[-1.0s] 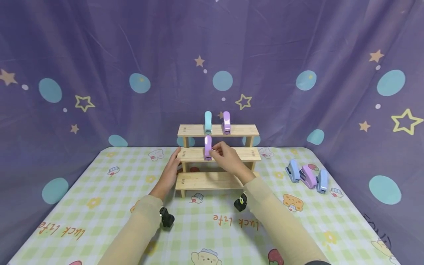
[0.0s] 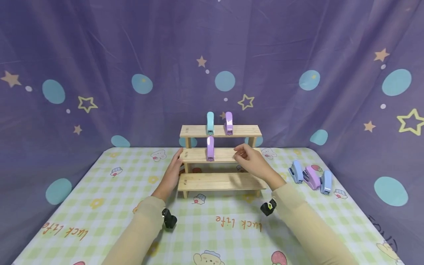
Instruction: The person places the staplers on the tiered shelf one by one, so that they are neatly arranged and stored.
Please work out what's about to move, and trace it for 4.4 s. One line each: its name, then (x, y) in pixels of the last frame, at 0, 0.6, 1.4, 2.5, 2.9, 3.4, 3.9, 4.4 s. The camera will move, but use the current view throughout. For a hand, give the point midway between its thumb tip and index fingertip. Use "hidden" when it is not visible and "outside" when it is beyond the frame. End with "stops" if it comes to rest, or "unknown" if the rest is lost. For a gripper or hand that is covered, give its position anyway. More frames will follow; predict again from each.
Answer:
right hand: (229, 153) (259, 156) (291, 167) (291, 171) (288, 175) (287, 177) (286, 176) (287, 167)

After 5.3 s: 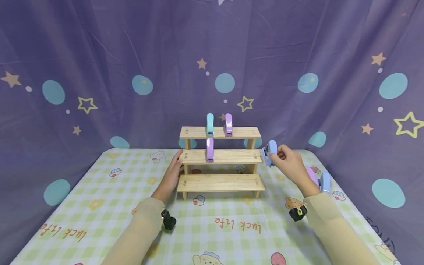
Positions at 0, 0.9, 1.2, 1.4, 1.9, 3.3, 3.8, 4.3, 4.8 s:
light blue stapler: (270, 153) (242, 150) (236, 150) (233, 150) stops
right hand: (268, 156) (239, 153) (232, 153) (230, 153) (226, 153) (225, 152) (225, 151) (228, 153) (234, 155)

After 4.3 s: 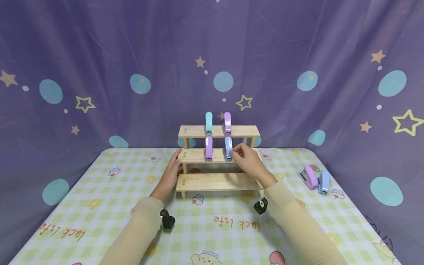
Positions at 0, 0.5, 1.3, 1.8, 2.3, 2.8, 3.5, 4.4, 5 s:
purple stapler: (309, 177) (309, 177) (309, 177) (309, 177) (309, 177) (308, 177) (306, 178) (304, 179) (301, 174)
right hand: (227, 152) (233, 154) (271, 157) (297, 164) (307, 174) (306, 176) (303, 182) (300, 182) (296, 176)

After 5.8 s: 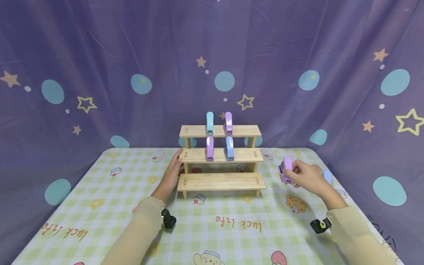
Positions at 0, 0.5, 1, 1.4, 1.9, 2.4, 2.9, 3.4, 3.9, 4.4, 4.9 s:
purple stapler: (286, 170) (269, 173) (248, 176) (233, 177) (218, 176) (211, 176) stops
right hand: (283, 172) (266, 176) (244, 180) (230, 181) (214, 181) (207, 180) (206, 181) (205, 180) (205, 179) (205, 179) (209, 179)

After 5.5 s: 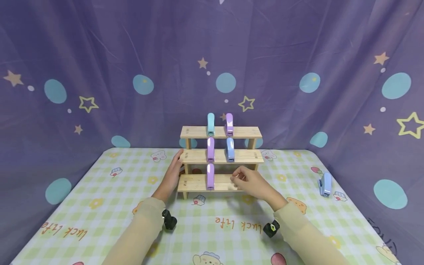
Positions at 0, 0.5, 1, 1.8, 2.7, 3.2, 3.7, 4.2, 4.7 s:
light blue stapler: (325, 184) (325, 184) (325, 184) (325, 184) (326, 185) (325, 185) (324, 185) (318, 183) (305, 177)
right hand: (227, 178) (254, 177) (284, 175) (319, 178) (324, 183) (323, 184) (322, 185) (315, 182) (302, 176)

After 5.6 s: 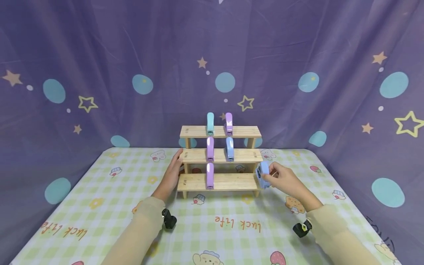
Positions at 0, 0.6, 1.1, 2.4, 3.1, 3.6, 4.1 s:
light blue stapler: (263, 174) (242, 177) (234, 176) (230, 176) stops
right hand: (260, 175) (240, 178) (231, 178) (226, 177) (225, 177) (226, 176) (234, 175)

